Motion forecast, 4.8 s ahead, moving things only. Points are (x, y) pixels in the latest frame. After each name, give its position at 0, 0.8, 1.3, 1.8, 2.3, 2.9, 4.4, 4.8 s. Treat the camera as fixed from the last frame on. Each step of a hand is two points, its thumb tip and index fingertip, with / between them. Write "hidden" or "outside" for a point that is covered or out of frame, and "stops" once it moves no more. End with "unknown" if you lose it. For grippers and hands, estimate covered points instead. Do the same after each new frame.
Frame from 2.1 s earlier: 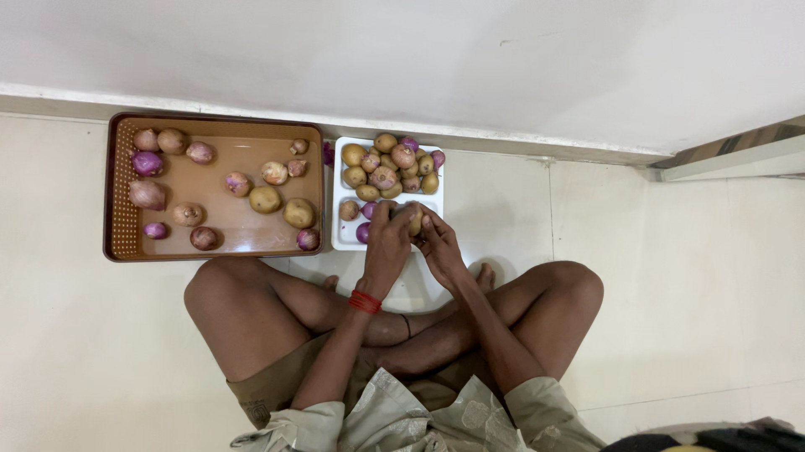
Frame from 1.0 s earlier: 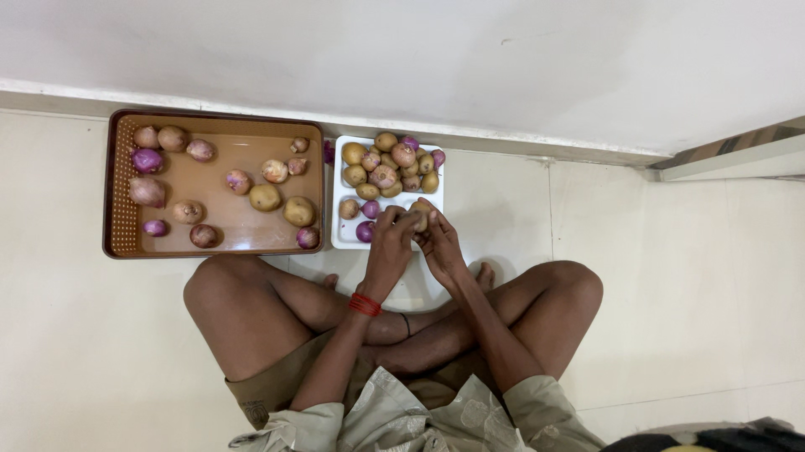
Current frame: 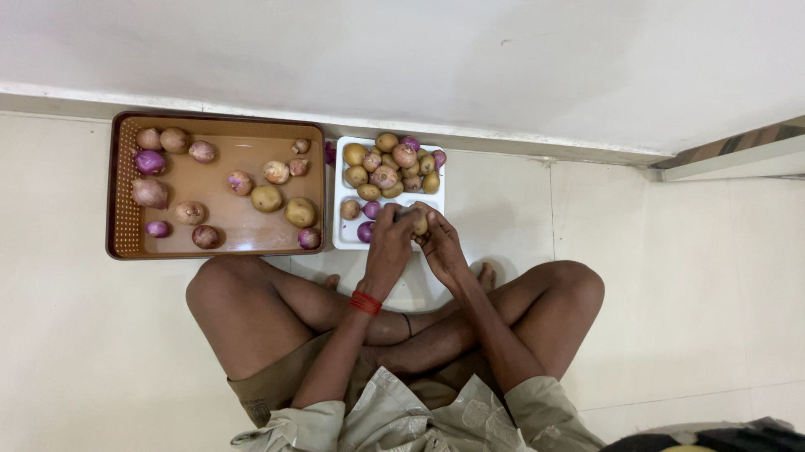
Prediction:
grey scrub pad: (407, 216) (416, 220) (419, 222) (418, 223) (422, 224) (405, 212) (406, 219) (406, 212)

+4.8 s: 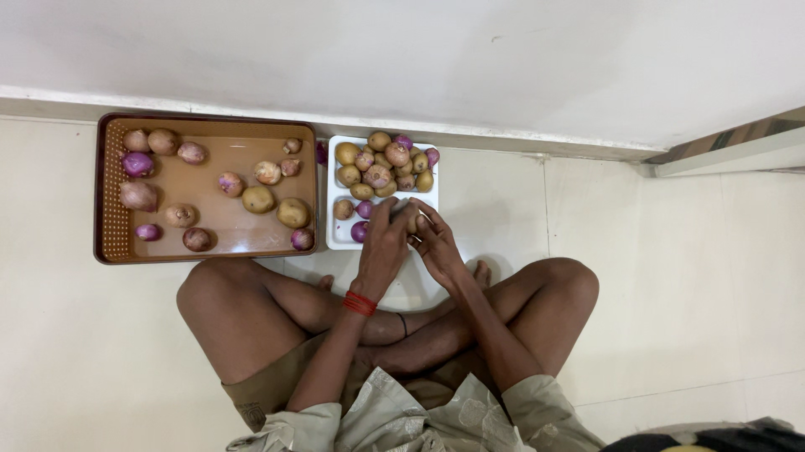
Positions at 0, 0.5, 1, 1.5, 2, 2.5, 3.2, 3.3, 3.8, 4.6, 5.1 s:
grey scrub pad: (400, 211) (393, 210) (389, 207) (400, 233) (411, 239) (399, 214) (355, 219) (354, 220) (333, 209) (314, 181) (321, 190)
yellow-brown potato: (411, 220) (407, 221) (407, 221) (416, 212) (420, 210) (415, 220) (401, 211) (397, 204) (352, 195) (343, 190) hidden
left hand: (402, 226)/(412, 202) (398, 220)/(403, 203) (394, 210)/(396, 203) (403, 222)/(403, 214) (410, 231)/(416, 230) (386, 210)/(393, 208) (346, 215)/(348, 209) (345, 214)/(347, 208) (322, 205)/(328, 198) (300, 177)/(304, 170) (308, 187)/(313, 181)
right hand: (421, 218)/(412, 202) (411, 227)/(406, 210) (411, 226)/(408, 209) (424, 216)/(423, 198) (424, 216)/(428, 197) (409, 226)/(413, 208) (407, 205)/(407, 192) (399, 202)/(399, 183) (358, 204)/(357, 187) (350, 192)/(350, 175) (346, 188)/(338, 174)

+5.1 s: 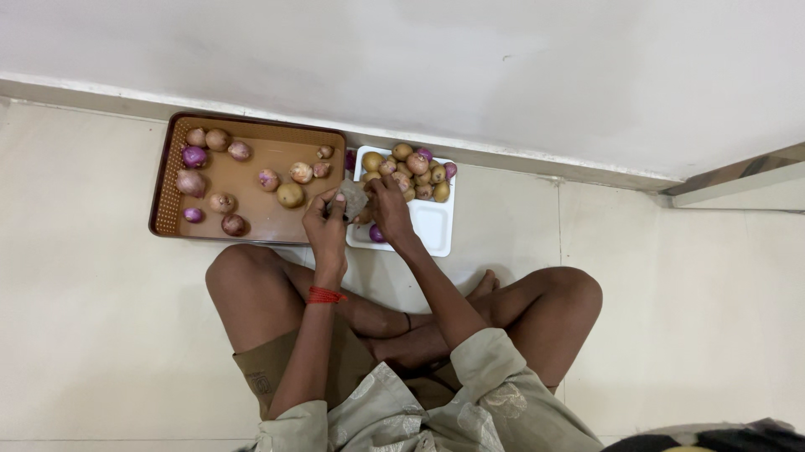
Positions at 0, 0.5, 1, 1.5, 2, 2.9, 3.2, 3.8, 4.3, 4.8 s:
grey scrub pad: (352, 198) (344, 196) (328, 200) (368, 193) (386, 197) (424, 209) (427, 206) (430, 211) stops
small pink-purple onion: (268, 180) (268, 180) (268, 180) (273, 176) (284, 168) (438, 217) stops
left hand: (341, 195)/(345, 190) (333, 191)/(337, 186) (336, 197)/(332, 186) (357, 194)/(359, 194) (377, 201)/(378, 199) (425, 220)/(427, 202) (431, 221)/(435, 201) (424, 206)/(434, 190) (428, 213)/(439, 192) (427, 219)/(436, 199)
right hand: (374, 200)/(368, 187) (374, 189)/(366, 181) (325, 175)/(307, 161) (278, 181)/(262, 169) (282, 183)/(274, 156) (447, 218)/(434, 208) stops

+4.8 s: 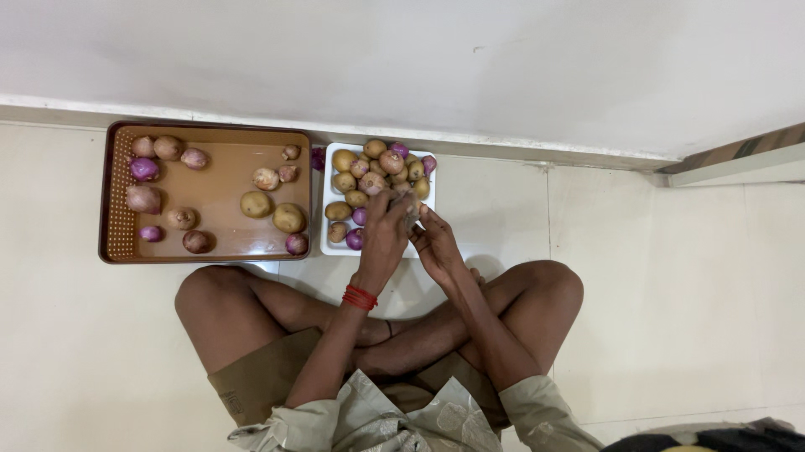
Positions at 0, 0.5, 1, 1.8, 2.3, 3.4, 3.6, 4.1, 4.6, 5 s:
left hand: (403, 216)/(411, 195) (412, 223)/(424, 204) (410, 219)/(420, 203) (401, 214)/(413, 191) (411, 220)/(422, 199) (408, 212)/(420, 195) (403, 207)/(413, 192) (407, 215)/(422, 197) (418, 225)/(431, 202) (408, 214)/(422, 195)

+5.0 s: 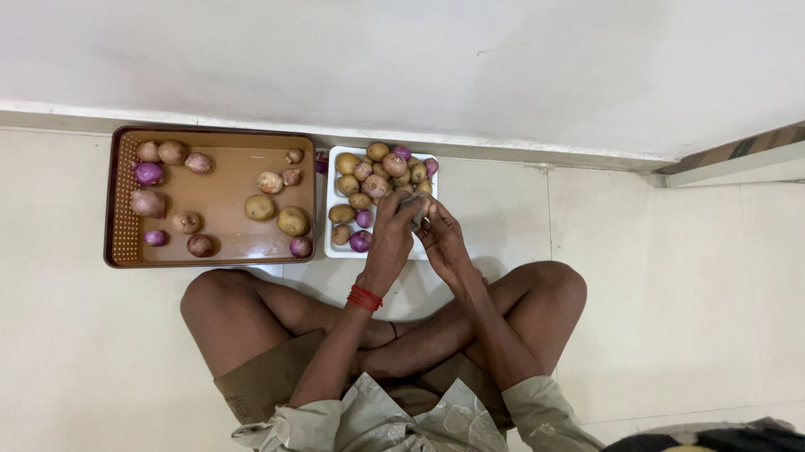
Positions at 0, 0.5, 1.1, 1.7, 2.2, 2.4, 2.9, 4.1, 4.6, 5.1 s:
right hand: (435, 208)/(419, 193) (425, 209)/(420, 188) (419, 216)/(415, 195) (419, 220)/(415, 198) (424, 216)/(417, 196) (430, 210)/(418, 196) (433, 212)/(422, 210) (417, 221)/(419, 195) (413, 227)/(416, 196) (428, 211)/(413, 205)

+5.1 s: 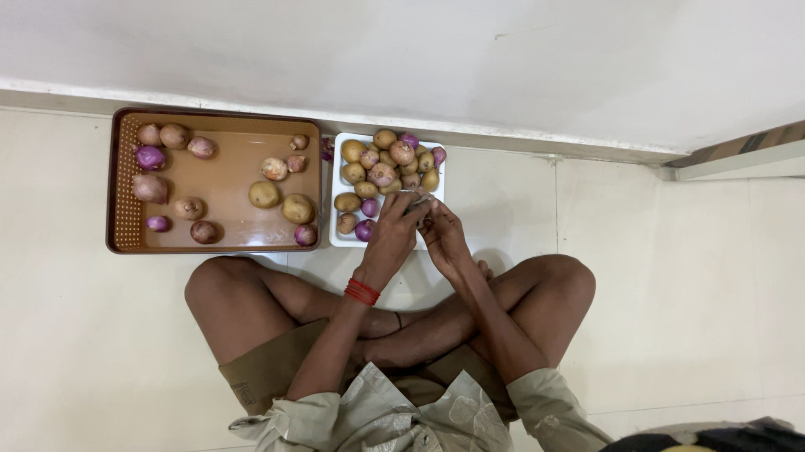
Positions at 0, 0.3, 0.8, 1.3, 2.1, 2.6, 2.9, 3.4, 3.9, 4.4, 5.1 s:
left hand: (415, 218)/(430, 203) (406, 207)/(417, 189) (411, 211)/(421, 194) (411, 209)/(422, 193) (407, 199)/(414, 190) (400, 205)/(411, 189) (406, 208)/(414, 192) (413, 209)/(414, 190) (409, 212)/(420, 193) (414, 219)/(426, 203) (403, 204)/(413, 189)
right hand: (435, 201)/(420, 195) (436, 204)/(419, 197) (437, 203)/(420, 193) (432, 204)/(422, 193) (421, 215)/(421, 191) (415, 220)/(418, 193) (414, 216)/(417, 188) (437, 201)/(420, 193) (434, 203)/(420, 191) (421, 213)/(424, 186) (413, 223)/(426, 185)

